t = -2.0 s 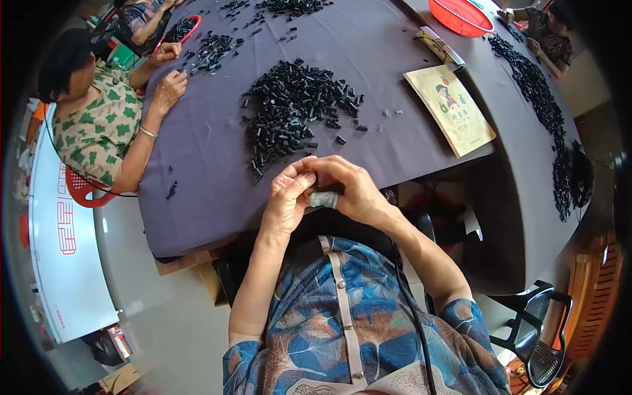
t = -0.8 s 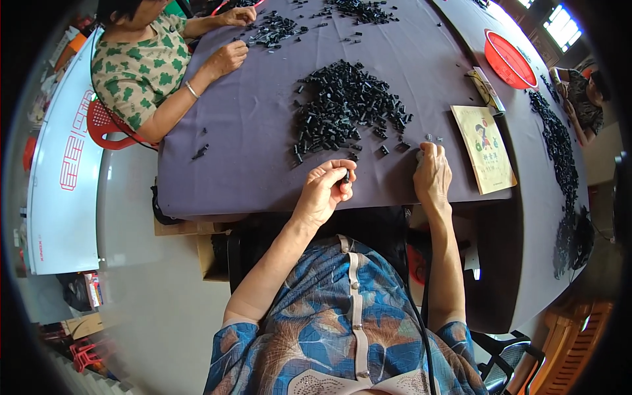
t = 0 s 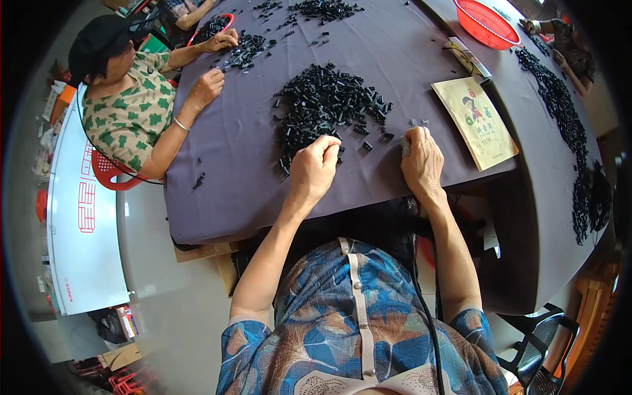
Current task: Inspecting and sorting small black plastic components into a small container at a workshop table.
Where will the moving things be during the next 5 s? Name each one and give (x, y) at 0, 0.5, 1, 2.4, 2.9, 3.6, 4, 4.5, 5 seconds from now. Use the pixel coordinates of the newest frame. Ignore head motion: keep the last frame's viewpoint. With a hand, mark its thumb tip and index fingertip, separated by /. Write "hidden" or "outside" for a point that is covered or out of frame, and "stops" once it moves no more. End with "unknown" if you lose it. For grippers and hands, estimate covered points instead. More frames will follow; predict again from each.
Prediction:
small black plastic component: (367, 146) (371, 148) (341, 163) (341, 174) (338, 173) (330, 167) stops
left hand: (336, 144)/(337, 143) (367, 149)/(367, 144) (343, 168)/(342, 160) (344, 177)/(346, 167) (340, 177)/(345, 168) (338, 170)/(337, 163) (341, 170)/(339, 161) stops
right hand: (410, 145)/(410, 137) (407, 145)/(408, 137) (365, 165)/(362, 155) (354, 178)/(356, 169) (355, 180)/(351, 171) (382, 141)/(371, 128) (374, 133)/(359, 125) (367, 129)/(364, 124) (359, 163)/(353, 153)

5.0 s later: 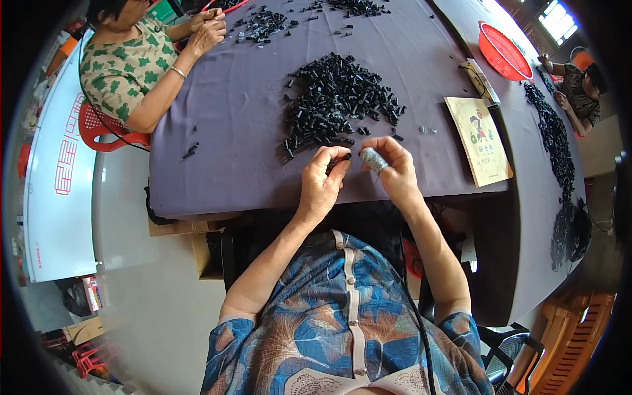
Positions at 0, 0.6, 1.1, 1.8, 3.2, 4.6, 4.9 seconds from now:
small black plastic component: (347, 156) (351, 159) (350, 159) (346, 163) (345, 164) (348, 172) (349, 172)
right hand: (366, 158)/(362, 147) (361, 166)/(360, 158) (357, 173)/(357, 162) (362, 183)/(353, 171) (341, 183)/(347, 163) stops

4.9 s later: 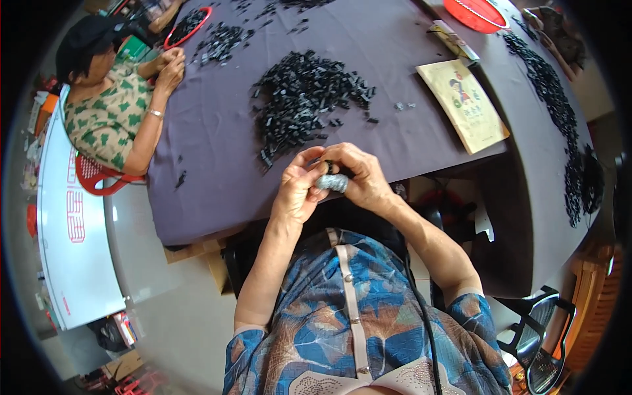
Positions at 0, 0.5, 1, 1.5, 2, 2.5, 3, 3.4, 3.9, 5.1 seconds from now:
small black plastic component: (330, 166) (325, 166) (321, 163) (323, 163) (321, 163) (317, 165) hidden hidden hidden hidden
small black plastic component: (372, 120) (372, 120) (372, 120) (372, 120) (372, 120) (372, 120) (372, 120) (361, 130) (357, 131) (357, 133)
left hand: (319, 164)/(317, 148) (315, 165)/(313, 151) (313, 160)/(315, 151) (314, 160)/(318, 152) (313, 160)/(317, 152) (309, 157)/(318, 154) (348, 140)/(349, 141) (360, 129)/(362, 129) (358, 131)/(358, 136) (353, 126)/(357, 146)
right hand: (327, 178)/(325, 161) (324, 175)/(321, 161) (379, 127)/(391, 103) (373, 139)/(376, 112) (395, 136)/(378, 118) (394, 130)/(383, 114) (388, 132)/(383, 121) (379, 139)/(373, 129) (367, 141)/(366, 136) (369, 146)/(369, 138)

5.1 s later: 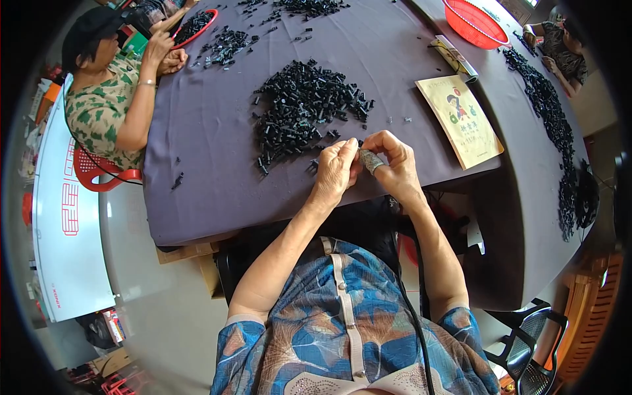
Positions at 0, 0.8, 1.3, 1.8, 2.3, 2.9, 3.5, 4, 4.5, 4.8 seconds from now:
left hand: (353, 137)/(356, 158) (350, 136)/(352, 157) (348, 134)/(350, 155) (354, 140)/(357, 151) (350, 140)/(354, 149) (345, 139)/(349, 148) (341, 139)/(347, 155) (342, 139)/(344, 157) (343, 142)/(351, 155) (342, 142)/(347, 149)

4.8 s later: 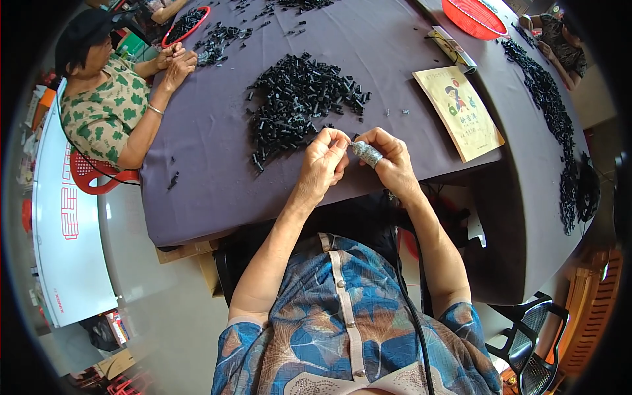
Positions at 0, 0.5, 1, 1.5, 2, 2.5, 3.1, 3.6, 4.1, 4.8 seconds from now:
left hand: (342, 136)/(347, 143) (347, 141)/(350, 148) (342, 141)/(348, 153) (347, 147)/(346, 149) (348, 146)/(346, 151) (346, 150)/(343, 150) (346, 144)/(345, 146) (338, 145)/(346, 150) (286, 168)/(292, 168) (274, 160)/(276, 155)
right hand: (359, 150)/(357, 147) (359, 151)/(356, 149) (361, 152)/(356, 146) (358, 152)/(352, 153) (354, 144)/(352, 149) (353, 147)/(349, 153) (377, 134)/(376, 126) (358, 161)/(344, 144) (347, 172)/(340, 161) (342, 171)/(340, 163)

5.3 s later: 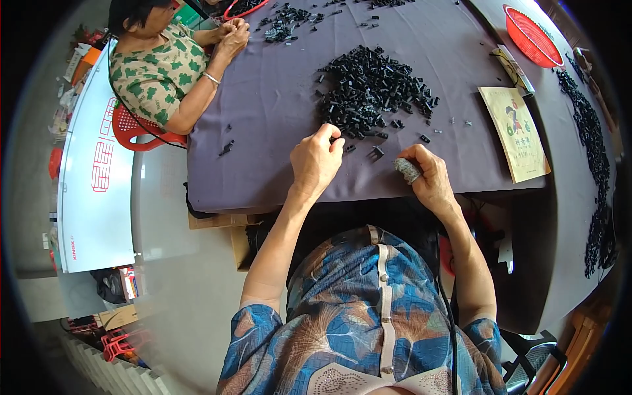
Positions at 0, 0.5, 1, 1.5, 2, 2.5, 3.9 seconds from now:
small black plastic component: hidden hidden (354, 150) (383, 160) (382, 158) (381, 163) (333, 159)
left hand: (341, 140)/(334, 136) (348, 142)/(342, 140) (359, 154)/(354, 147) (382, 163)/(380, 156) (379, 155)/(380, 155) (377, 154)/(379, 157) (322, 151)/(328, 162)
right hand: (407, 169)/(404, 158) (407, 169)/(404, 158) (412, 169)/(402, 156) (400, 174)/(394, 160) (403, 174)/(393, 161) (402, 178)/(392, 162) (381, 172)/(363, 158)

